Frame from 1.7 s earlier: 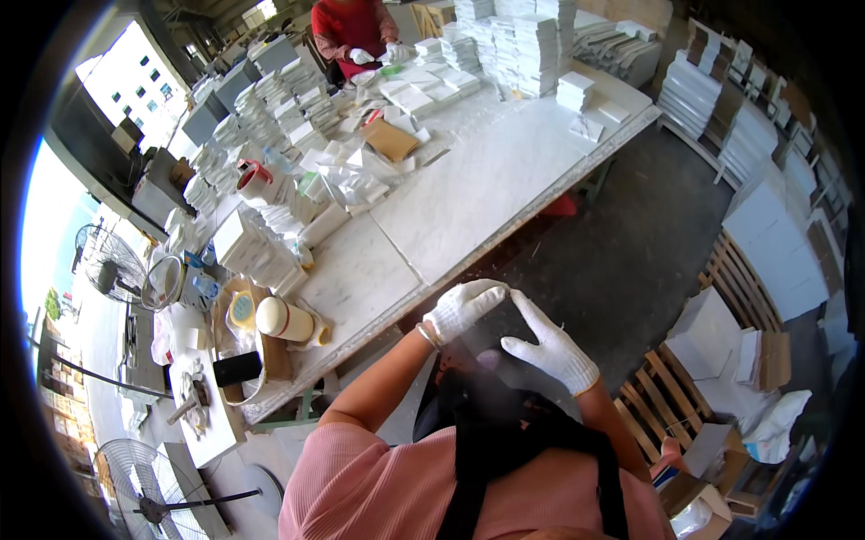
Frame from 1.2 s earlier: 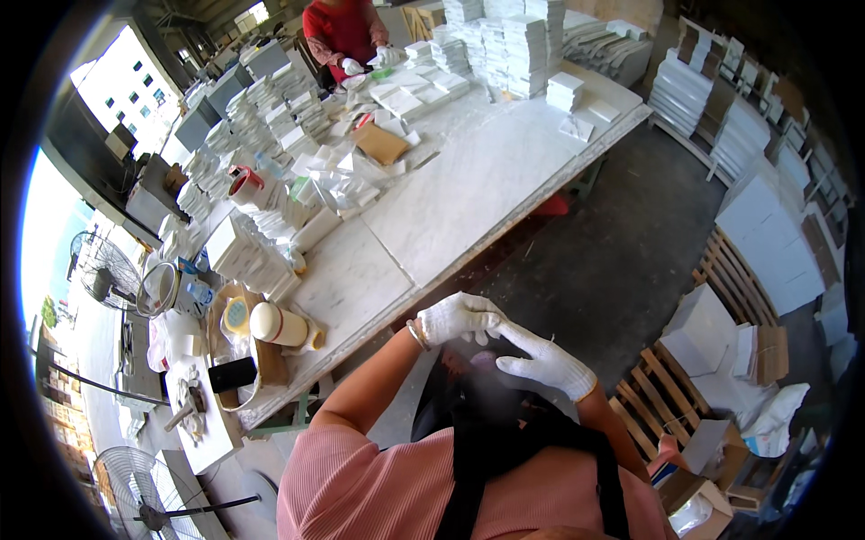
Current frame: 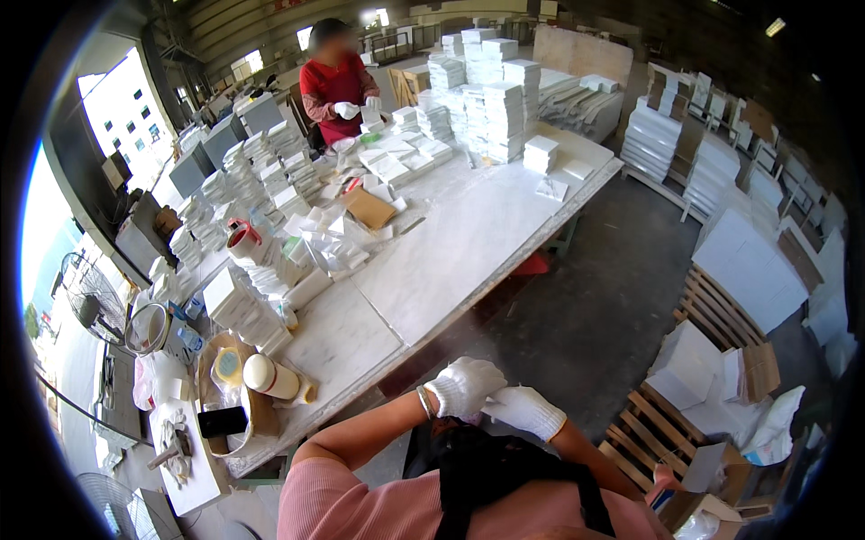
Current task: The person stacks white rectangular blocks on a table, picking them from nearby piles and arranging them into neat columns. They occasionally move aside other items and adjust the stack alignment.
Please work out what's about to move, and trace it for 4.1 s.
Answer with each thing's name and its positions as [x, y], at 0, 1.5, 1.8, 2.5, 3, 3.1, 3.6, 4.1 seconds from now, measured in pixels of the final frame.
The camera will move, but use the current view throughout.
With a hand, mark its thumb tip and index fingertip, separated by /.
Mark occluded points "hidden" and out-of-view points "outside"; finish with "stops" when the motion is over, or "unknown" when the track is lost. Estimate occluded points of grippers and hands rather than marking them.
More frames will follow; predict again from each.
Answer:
left hand: [486, 398]/[499, 387] [452, 360]/[463, 359] [450, 375]/[454, 380] [459, 375]/[460, 375] [472, 382]/[474, 377] [474, 386]/[476, 376] [477, 414]/[480, 401] [483, 402]/[487, 390]
right hand: [484, 407]/[486, 405] [466, 418]/[463, 356] [465, 420]/[448, 373] [472, 416]/[459, 379] [484, 390]/[482, 379] [484, 390]/[483, 380] [479, 420]/[487, 409] [470, 410]/[472, 373]

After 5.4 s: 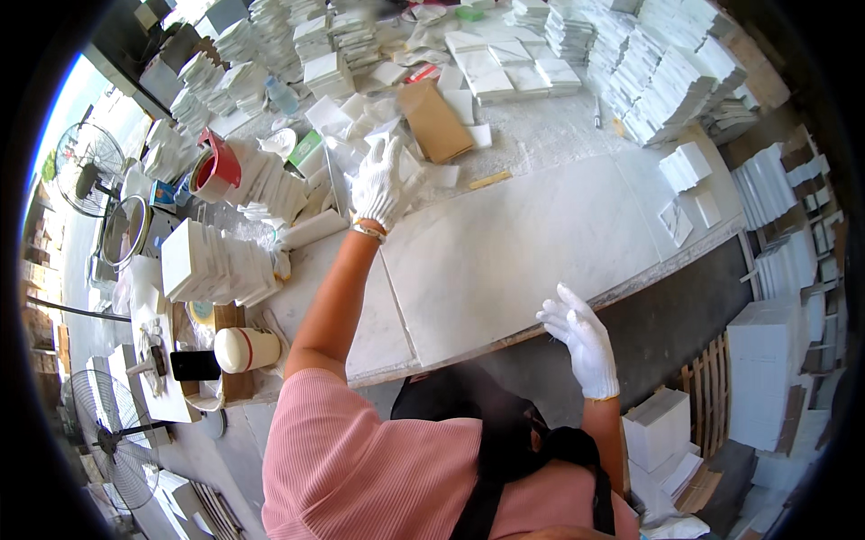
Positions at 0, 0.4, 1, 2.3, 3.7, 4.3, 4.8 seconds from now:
clear plastic bag: [385, 173] [394, 155] [383, 142] [388, 205] outside outside outside
brown cardboard sheets: [435, 121] [435, 121] [438, 117] [561, 156] outside outside outside
left hand: [424, 172]/[394, 138] [417, 151]/[380, 120] [378, 141]/[371, 132] [375, 205]/[368, 193] outside outside outside
right hand: [574, 312]/[562, 290] [526, 223]/[533, 202] [436, 121]/[454, 91] [568, 155]/[567, 152] outside outside outside

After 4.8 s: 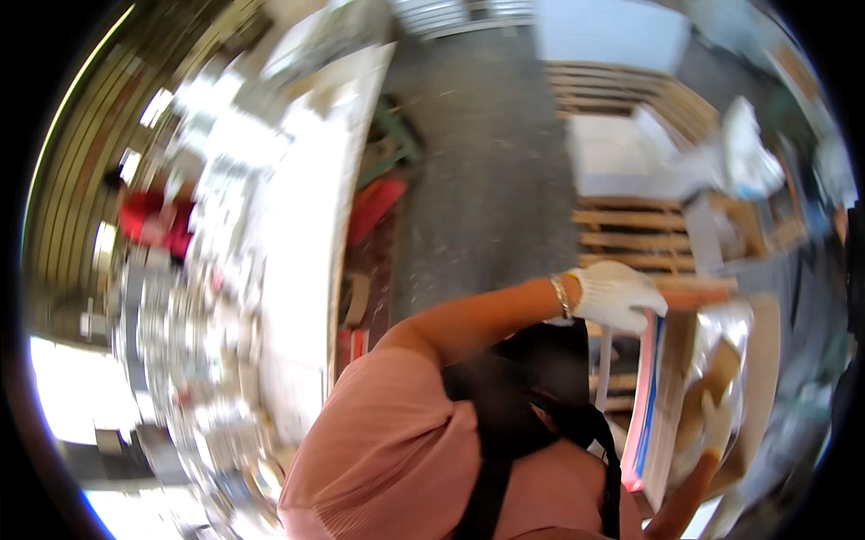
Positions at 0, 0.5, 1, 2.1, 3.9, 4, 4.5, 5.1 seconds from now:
pile of white foam sheets: [260, 337] [260, 337] [260, 337] [252, 346] [255, 360] [256, 360] [255, 359] [237, 341]
left hand: [641, 325]/[655, 313] [375, 334]/[375, 314] [260, 344]/[245, 339] [247, 352]/[240, 349] [270, 370]/[255, 371] [272, 374]/[256, 376] [267, 365]/[263, 380] [291, 378]/[289, 382]
right hand: [706, 398]/[712, 400] [719, 303]/[737, 301] [341, 261]/[340, 240] [240, 351]/[241, 345] [235, 329]/[230, 317] [236, 323]/[232, 311] [272, 351]/[259, 340] [280, 332]/[265, 326]

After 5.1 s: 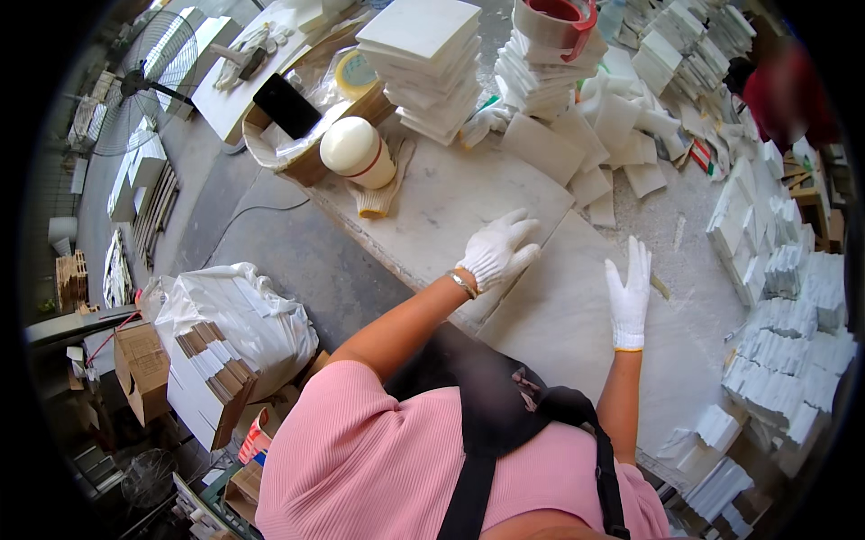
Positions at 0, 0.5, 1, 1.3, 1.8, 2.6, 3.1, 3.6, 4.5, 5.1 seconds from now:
left hand: [535, 251]/[533, 224] [554, 286]/[558, 272] [616, 386]/[623, 372] [580, 488]/[589, 477] [607, 512]/[616, 501] [748, 419]/[736, 394] [717, 434]/[741, 404] [741, 422]/[737, 412] [739, 432]/[732, 418] [728, 416]/[726, 407]
right hand: [608, 267]/[633, 241] [612, 349]/[623, 342] [597, 449]/[597, 447] [546, 499]/[552, 497] [542, 518]/[543, 511] [613, 526]/[609, 521] [695, 503]/[695, 493] [740, 441]/[734, 425] [737, 438]/[729, 425] [737, 439]/[736, 421]

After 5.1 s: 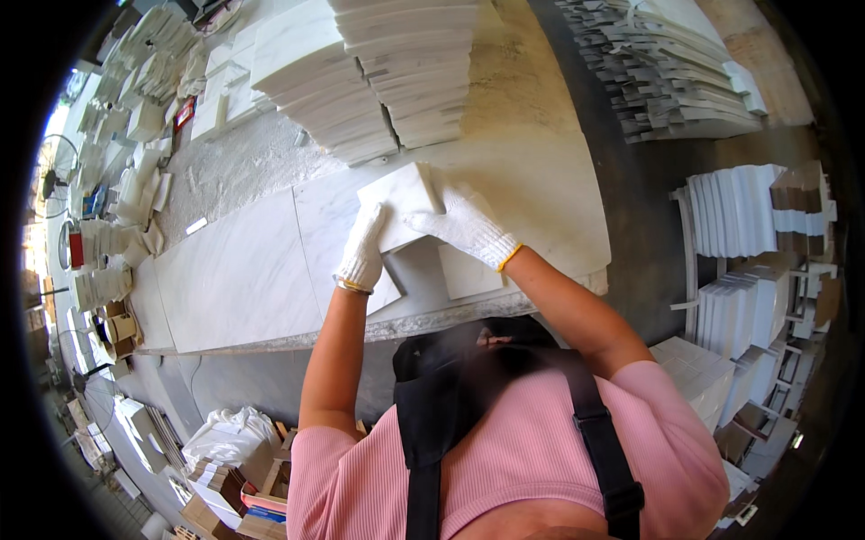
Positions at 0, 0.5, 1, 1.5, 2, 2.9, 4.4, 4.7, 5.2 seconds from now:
short stack of white marble tiles: [403, 207] [401, 206] [398, 212] [395, 221] [399, 233] [416, 221] [492, 2] [496, 4] outside
left hand: [374, 211]/[384, 200] [395, 233]/[376, 200] [365, 219]/[377, 209] [350, 225]/[371, 217] [362, 233]/[381, 224] [391, 221]/[397, 211] [479, 234]/[472, 226] [521, 125]/[501, 114] [482, 3]/[462, 10]
right hand: [404, 220]/[420, 191] [426, 174]/[441, 163] [446, 171]/[464, 151] [457, 176]/[465, 157] [407, 216]/[434, 180] [423, 221]/[428, 180] outside outside outside

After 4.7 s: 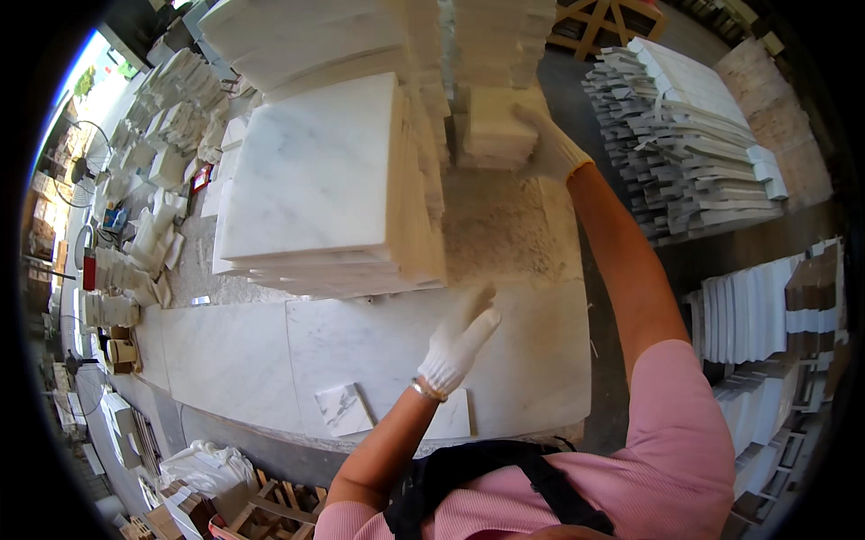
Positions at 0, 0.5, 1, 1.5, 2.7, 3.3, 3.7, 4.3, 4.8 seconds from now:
short stack of white marble tiles: [500, 128] [508, 117] [505, 112] [495, 105] [483, 107] [480, 106] [485, 127] hidden hidden
grey-veined marble tile: [345, 409] [345, 409] [345, 409] [345, 409] [345, 409] [345, 409] [345, 409] [345, 409] [357, 423]
left hand: [491, 312]/[480, 283] [478, 137]/[461, 135] [476, 130]/[471, 128] [493, 141]/[462, 137] [511, 144]/[493, 121] [500, 142]/[456, 137] [543, 235]/[519, 208] [338, 445]/[305, 431] [380, 438]/[322, 420]
right hand: [519, 105]/[510, 116] [541, 88]/[515, 102] [532, 84]/[510, 96] [530, 75]/[499, 83] [517, 121]/[511, 87] [511, 106]/[510, 86] [544, 166]/[547, 139] [511, 407]/[507, 369] [454, 462]/[429, 421]

